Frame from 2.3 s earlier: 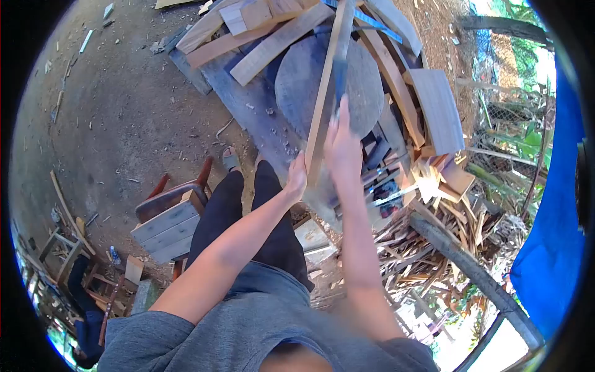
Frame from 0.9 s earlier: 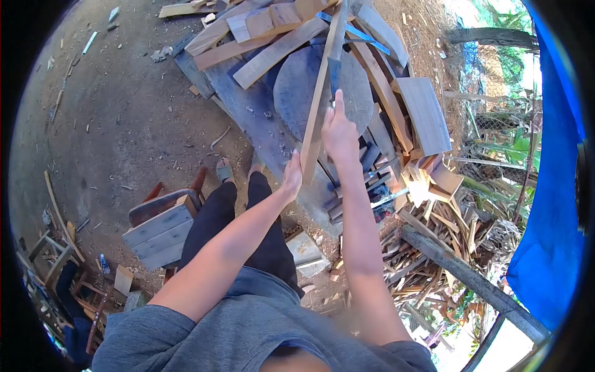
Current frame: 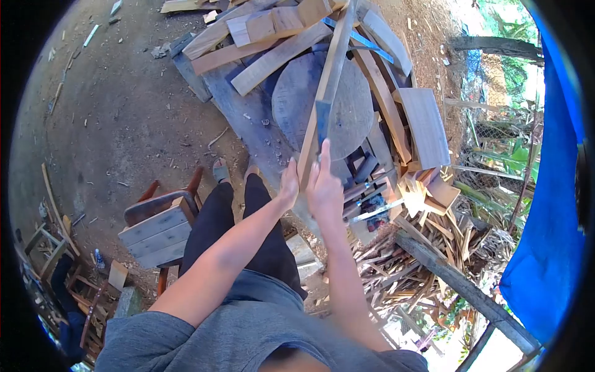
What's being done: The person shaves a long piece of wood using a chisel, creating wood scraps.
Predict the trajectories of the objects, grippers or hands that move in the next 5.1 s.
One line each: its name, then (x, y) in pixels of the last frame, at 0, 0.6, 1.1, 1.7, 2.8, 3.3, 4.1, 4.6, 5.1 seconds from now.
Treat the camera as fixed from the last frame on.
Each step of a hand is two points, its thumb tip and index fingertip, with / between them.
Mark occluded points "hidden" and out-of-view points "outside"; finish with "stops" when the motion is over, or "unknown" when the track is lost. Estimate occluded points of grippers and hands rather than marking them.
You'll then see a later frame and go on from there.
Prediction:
wide-bladed chisel: (323, 132) (338, 89) (348, 57) (340, 80) (346, 56) (335, 95) (334, 116) (330, 128) (322, 145)
right hand: (316, 162)/(330, 139) (333, 115)/(345, 98) (343, 81)/(353, 67) (338, 104)/(346, 88) (341, 84)/(352, 69) (329, 125)/(344, 104) (323, 153)/(339, 131) (321, 156)/(337, 134) (318, 175)/(332, 152)

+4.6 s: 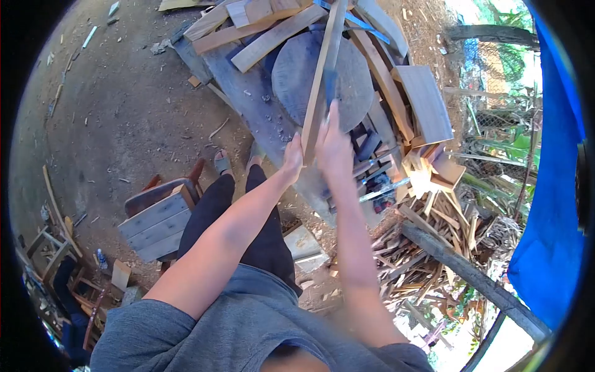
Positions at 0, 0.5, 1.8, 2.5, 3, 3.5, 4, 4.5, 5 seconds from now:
wide-bladed chisel: (330, 96) (324, 113) (329, 91) (339, 74) (343, 80) (349, 90) (349, 88) (348, 100) (348, 81)
long narrow wooden slat: (323, 74) (325, 69) (326, 67) (324, 57) (326, 72) (328, 77) (330, 76) (332, 73) (329, 78)
left hand: (295, 132)/(311, 143) (294, 132)/(310, 142) (295, 137)/(311, 147) (293, 129)/(309, 139) (305, 139)/(319, 150) (310, 140)/(326, 147) stops
right hand: (323, 124)/(338, 102) (321, 143)/(334, 121) (327, 122)/(337, 100) (336, 101)/(345, 84) (342, 116)/(350, 91) (349, 118)/(359, 97) (350, 118)/(358, 98) (348, 123)/(356, 101) (347, 110)/(354, 89)

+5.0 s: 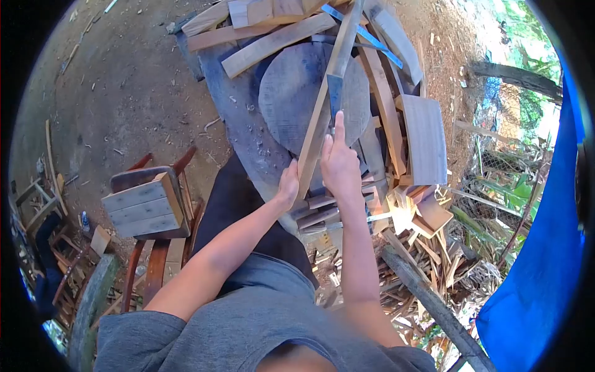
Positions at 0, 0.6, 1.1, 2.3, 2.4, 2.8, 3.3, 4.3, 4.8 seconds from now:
wide-bladed chisel: (336, 106) (352, 63) (332, 119) (352, 49) (345, 71) (348, 61) (333, 106) (354, 37) (356, 31)
right hand: (328, 138)/(342, 116) (344, 88)/(359, 71) (323, 154)/(342, 130) (345, 70)/(361, 54) (339, 98)/(354, 82) (342, 87)/(357, 70) (324, 138)/(338, 117) (347, 57)/(360, 43) (353, 47)/(364, 36)

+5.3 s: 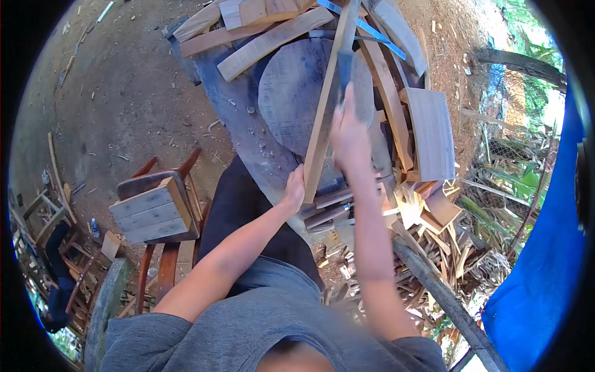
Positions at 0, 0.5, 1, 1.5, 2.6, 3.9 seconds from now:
wide-bladed chisel: (345, 79) (331, 135) (323, 168) (316, 191) (326, 157) (328, 143)
left hand: (301, 165)/(313, 173) (302, 163)/(314, 168) (302, 162)/(315, 169) (297, 162)/(313, 174) (300, 153)/(319, 159) (301, 158)/(315, 166)
right hand: (338, 111)/(353, 90) (323, 171)/(341, 144) (316, 198)/(333, 172) (308, 223)/(324, 198) (318, 191)/(335, 166) (320, 176)/(337, 150)

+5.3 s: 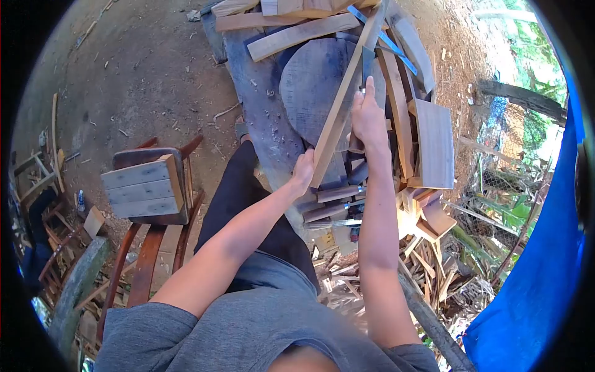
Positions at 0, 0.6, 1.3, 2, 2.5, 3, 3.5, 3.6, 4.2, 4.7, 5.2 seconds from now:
wide-bladed chisel: (366, 73) (356, 99) (369, 69) (338, 148) (332, 161) (340, 139) (336, 142) (349, 116) (357, 96) (353, 102) (362, 84)
right hand: (356, 98)/(371, 82) (351, 122)/(364, 105) (362, 88)/(376, 74) (328, 183)/(344, 160) (320, 195)/(341, 170) (328, 170)/(348, 147) (326, 171)/(343, 148) (338, 146)/(355, 125) (351, 120)/(367, 101) (345, 125)/(361, 105) (354, 108)/(369, 91)

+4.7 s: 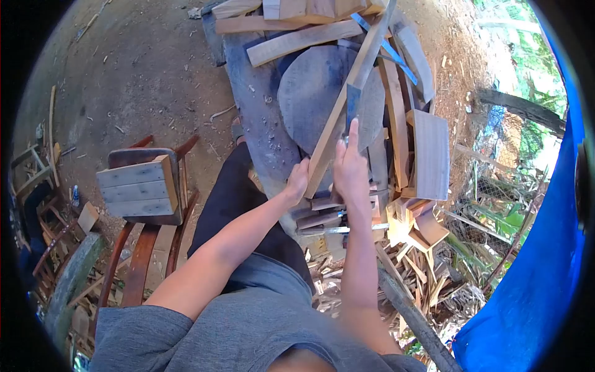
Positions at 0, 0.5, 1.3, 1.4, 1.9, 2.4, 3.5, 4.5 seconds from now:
wide-bladed chisel: (351, 113) (362, 95) (363, 94) (360, 99) (358, 104) (369, 83) (369, 77) (353, 118)
right hand: (342, 137)/(359, 117) (352, 119)/(368, 102) (355, 123)/(370, 103) (350, 129)/(366, 109) (350, 125)/(366, 107) (359, 110)/(374, 94) (363, 101)/(375, 85) (343, 149)/(360, 127)

